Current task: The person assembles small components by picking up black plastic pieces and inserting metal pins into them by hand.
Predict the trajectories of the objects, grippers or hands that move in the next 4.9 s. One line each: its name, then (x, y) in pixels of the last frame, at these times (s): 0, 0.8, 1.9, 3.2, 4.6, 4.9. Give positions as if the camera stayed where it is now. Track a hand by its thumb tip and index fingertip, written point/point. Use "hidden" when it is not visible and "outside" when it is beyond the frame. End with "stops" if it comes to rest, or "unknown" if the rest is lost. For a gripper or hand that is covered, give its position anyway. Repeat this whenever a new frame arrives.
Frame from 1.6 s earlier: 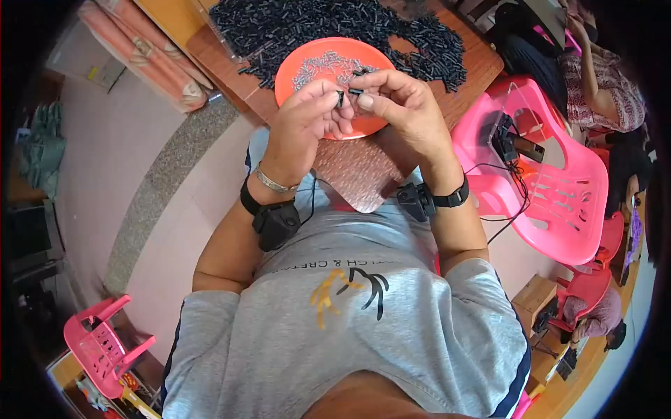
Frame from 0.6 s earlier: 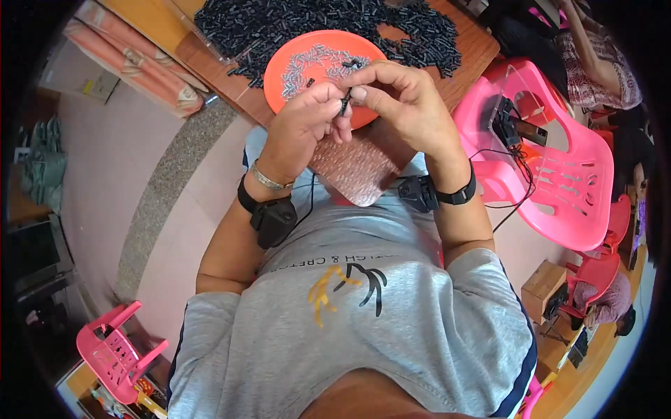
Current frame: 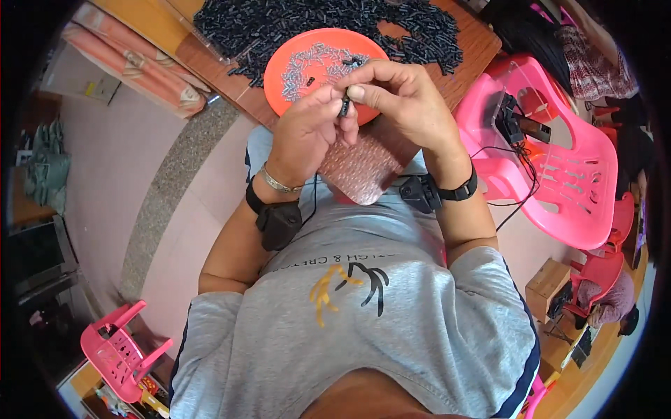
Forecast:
black plastic piece: (347, 94) (334, 86) hidden hidden hidden hidden
left hand: (336, 100)/(355, 106) (319, 90)/(339, 95) (293, 73)/(316, 75) (262, 66)/(286, 66) (314, 84)/(311, 82) (312, 74)/(315, 62)
right hand: (352, 90)/(340, 92) (332, 113)/(330, 74) outside (356, 64)/(353, 57) (322, 76)/(325, 79) (348, 43)/(342, 44)

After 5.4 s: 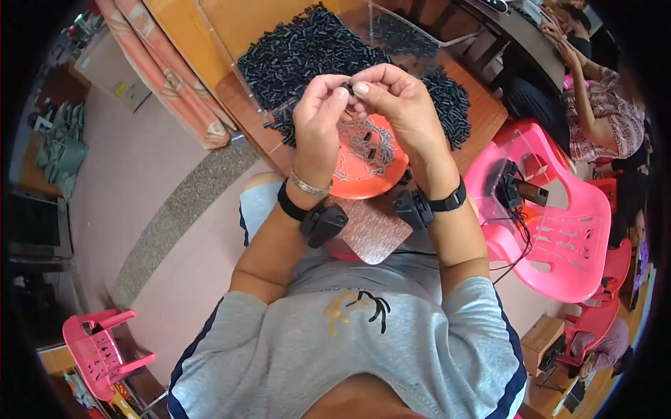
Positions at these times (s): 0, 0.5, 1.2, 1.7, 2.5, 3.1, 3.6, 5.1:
black plastic piece: (348, 87) (347, 103) (344, 109) (344, 104) (354, 115) (357, 116) (359, 120) (345, 109)
left hand: (341, 89)/(353, 83) (337, 101)/(348, 103) (336, 107)/(350, 108) (342, 110)/(345, 106) (345, 107)/(361, 117) (348, 111)/(364, 120) (350, 115)/(367, 123) (337, 107)/(349, 114)
right hand: (359, 83)/(354, 83) (354, 108)/(351, 101) (359, 114)/(356, 109) (355, 108)/(351, 106) (363, 114)/(360, 106) (375, 96)/(368, 92) (366, 106)/(358, 106) (431, 118)/(428, 112)

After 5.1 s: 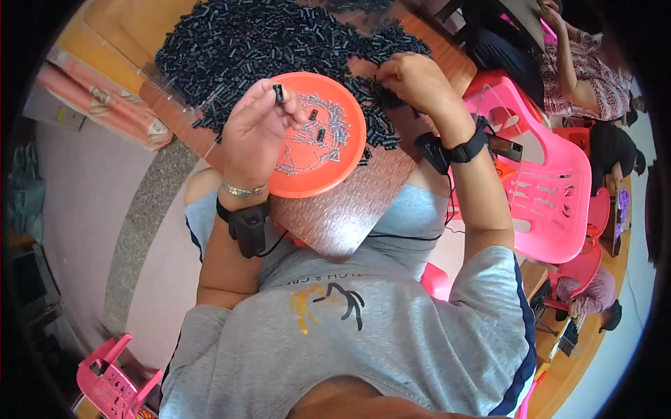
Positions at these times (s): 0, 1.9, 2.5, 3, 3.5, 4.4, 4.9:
black plastic piece: (278, 93) (298, 103) (295, 106) (292, 108) (294, 103) hidden hidden
left hand: (268, 93)/(283, 98) (285, 101)/(304, 103) (287, 109)/(308, 111) (278, 103)/(298, 104) (278, 102)/(298, 98) (276, 102)/(295, 104) (228, 90)/(248, 88)
right hand: (387, 81)/(383, 74) (305, 83)/(293, 82) (307, 90)/(297, 86) (299, 95)/(288, 85) (287, 116)/(291, 85) (334, 58)/(336, 33) (324, 63)/(319, 60)

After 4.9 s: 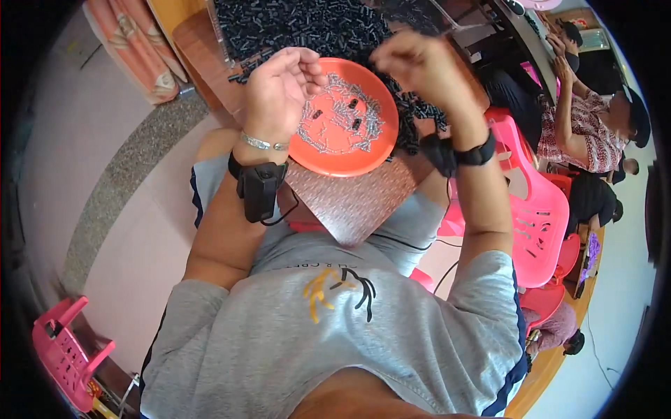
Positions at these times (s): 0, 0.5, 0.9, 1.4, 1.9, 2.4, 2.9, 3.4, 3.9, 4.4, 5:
black plastic piece: hidden hidden hidden (360, 75) (361, 84) (352, 86) (362, 89) (358, 87) (332, 68) (343, 76) (366, 97)
left hand: (290, 53)/(310, 58) (300, 55)/(318, 60) (304, 58)/(321, 65) (342, 70)/(361, 81) (357, 86)/(364, 95) (340, 78)/(367, 83) (350, 78)/(368, 86) (352, 81)/(366, 89) (322, 64)/(337, 73) (334, 71)/(349, 80) (363, 93)/(369, 104)
right hand: (383, 62)/(379, 58) (416, 91)/(416, 84) (403, 86)/(401, 75) (366, 88)/(365, 67) (368, 97)/(370, 81) (360, 105)/(360, 81) (365, 100)/(369, 80) (362, 99)/(367, 80) (348, 128)/(345, 120) (359, 89)/(358, 89) (380, 81)/(372, 79)

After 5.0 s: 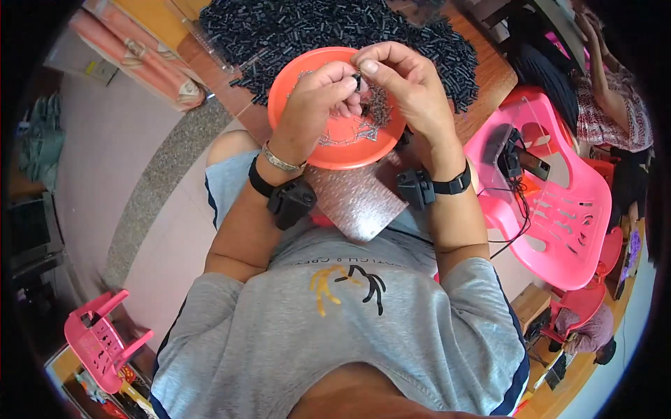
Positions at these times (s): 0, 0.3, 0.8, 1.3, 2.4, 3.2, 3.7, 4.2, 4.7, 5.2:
black plastic piece: (356, 82) (354, 77) (329, 62) (320, 59) (297, 48) (362, 96) (365, 105) (356, 95) (359, 96) (361, 99)
black plastic piece: (365, 109) (365, 109) (362, 110) (356, 86) hidden (354, 76) stops
black plastic piece: hidden hidden (316, 107) (316, 107) (315, 105) (375, 79) (374, 94) (363, 86) (371, 80) (368, 89)
left hand: (351, 78)/(363, 88) (348, 76)/(361, 85) (321, 60)/(338, 68) (308, 57)/(326, 65) (284, 47)/(306, 51) (355, 90)/(365, 103) (360, 99)/(367, 112) (349, 89)/(365, 99) (352, 90)/(365, 102) (356, 90)/(366, 104)
right hand: (365, 62)/(358, 62) (362, 70)/(355, 69) (371, 111)/(365, 102) (363, 86)/(357, 83) (328, 106)/(322, 94) (377, 83)/(372, 73) (381, 94)/(373, 86) (374, 86)/(363, 78) (375, 76)/(363, 72) (371, 84)/(362, 78)

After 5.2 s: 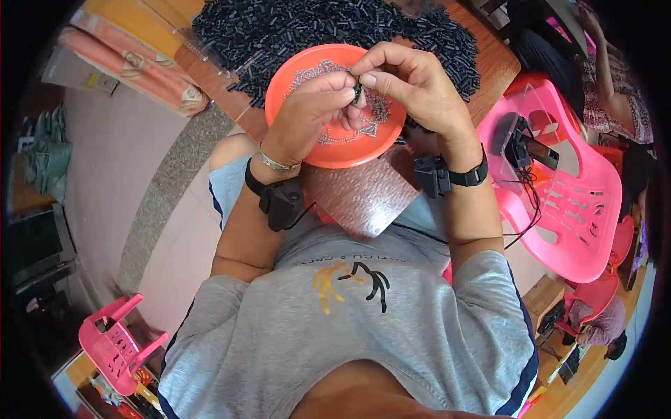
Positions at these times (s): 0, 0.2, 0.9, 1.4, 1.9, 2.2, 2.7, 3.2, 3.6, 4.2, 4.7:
black plastic piece: (355, 96) (358, 98) (349, 87) (346, 86) (344, 87) hidden hidden hidden hidden hidden hidden
black plastic piece: (359, 86) (361, 89) (350, 73) (344, 72) (341, 79) hidden hidden hidden hidden hidden hidden
black plastic piece: hidden hidden hidden hidden hidden hidden hidden hidden (378, 28) (344, 76) (341, 80)
left hand: (350, 87)/(361, 101) (352, 93)/(363, 104) (340, 81)/(357, 91) (335, 80)/(354, 84) (330, 78)/(349, 81) (323, 74)/(349, 79) (290, 62)/(314, 64) (298, 60)/(321, 64) (299, 61)/(324, 66) (331, 73)/(350, 80) (332, 77)/(351, 83)
right hand: (364, 80)/(355, 74) (367, 83)/(359, 80) (369, 67)/(353, 59) (346, 101)/(350, 66) (341, 96)/(348, 73) (369, 61)/(380, 37) outside (397, 27)/(391, 17) (384, 32)/(380, 28) (355, 75)/(344, 66) (350, 75)/(334, 67)

